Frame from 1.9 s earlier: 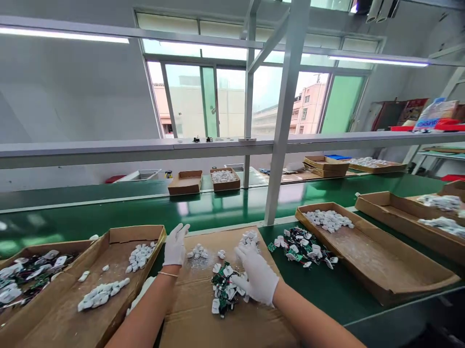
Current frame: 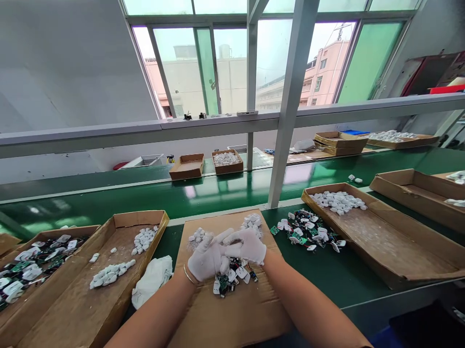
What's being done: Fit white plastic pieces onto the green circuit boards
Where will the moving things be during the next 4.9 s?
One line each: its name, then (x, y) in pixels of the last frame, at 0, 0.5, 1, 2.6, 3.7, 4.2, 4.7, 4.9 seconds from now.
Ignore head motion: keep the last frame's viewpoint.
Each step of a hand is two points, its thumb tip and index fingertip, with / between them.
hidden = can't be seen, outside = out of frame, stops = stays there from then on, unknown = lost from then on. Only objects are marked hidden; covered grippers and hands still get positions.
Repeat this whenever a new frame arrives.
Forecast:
green circuit board with white ends: hidden hidden hidden hidden hidden (233, 244) (218, 229) (220, 235)
left hand: (213, 232)/(235, 231) (223, 242)/(228, 237) (226, 239)/(223, 233) (229, 241)/(228, 233) (221, 239)/(228, 233) (232, 249)/(241, 241) (221, 232)/(219, 226) (224, 240)/(222, 232)
right hand: (225, 254)/(224, 247) (247, 226)/(246, 228) (244, 232)/(246, 232) unknown

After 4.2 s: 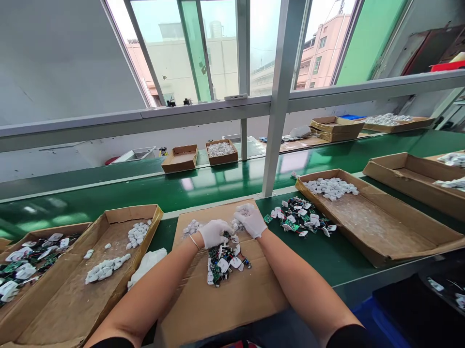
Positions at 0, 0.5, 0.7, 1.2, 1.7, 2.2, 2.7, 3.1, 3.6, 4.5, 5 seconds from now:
green circuit board with white ends: (226, 235) (210, 221) (213, 227) (213, 231) (217, 233) (216, 233) (215, 242) stops
small white plastic piece: hidden (232, 221) (232, 224) (217, 236) (221, 231) (219, 230) (223, 239) (221, 240) (219, 242) (221, 240) hidden
left hand: (225, 239)/(233, 232) (213, 225)/(211, 218) (216, 232)/(214, 224) (215, 232)/(212, 225) (220, 237)/(215, 230) (219, 238)/(215, 230) (223, 247)/(219, 238) (229, 252)/(228, 238) (228, 251)/(226, 230) (226, 245)/(229, 235) (227, 245)/(230, 234)

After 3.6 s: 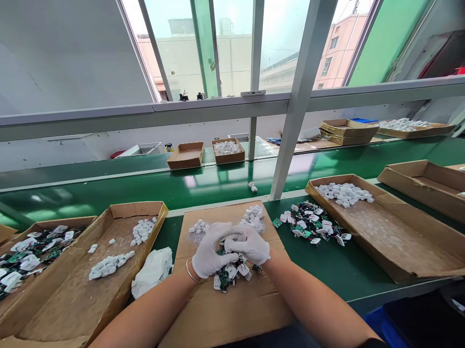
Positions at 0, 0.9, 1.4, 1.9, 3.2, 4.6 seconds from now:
left hand: (237, 255)/(236, 233) (235, 248)/(238, 238) (236, 248)/(239, 236) (238, 248)/(242, 235) (236, 249)/(238, 234) (231, 247)/(229, 224)

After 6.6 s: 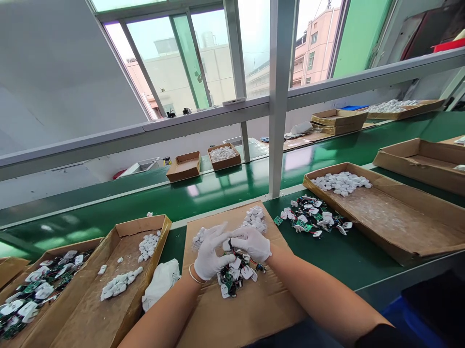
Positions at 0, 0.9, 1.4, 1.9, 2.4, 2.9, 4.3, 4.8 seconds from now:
left hand: (234, 255)/(231, 234) (232, 262)/(223, 222) (236, 254)/(228, 221) (236, 253)/(233, 234) (237, 251)/(235, 239) (241, 253)/(240, 241) (238, 254)/(234, 235) (236, 256)/(233, 229)
right hand: (229, 242)/(225, 249) (224, 242)/(219, 244) (227, 238)/(222, 242) (228, 242)/(227, 249) (227, 241)/(230, 252) (227, 240)/(235, 252) (229, 242)/(236, 250) (229, 239)/(227, 248)

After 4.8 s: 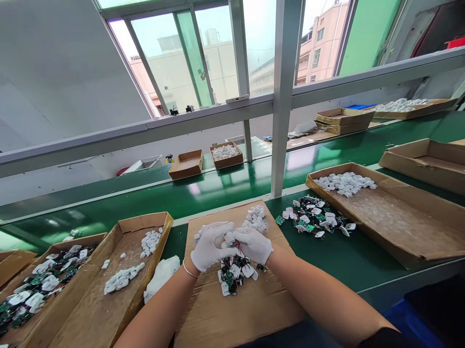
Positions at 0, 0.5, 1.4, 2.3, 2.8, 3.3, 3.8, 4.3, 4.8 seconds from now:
green circuit board with white ends: (228, 240) (224, 240) (228, 243) (228, 239) (227, 239) (228, 244) (226, 243) (220, 231) (208, 206)
small white plastic piece: (230, 238) (229, 240) hidden hidden (226, 240) (227, 242) (228, 244) (219, 221) (213, 204)

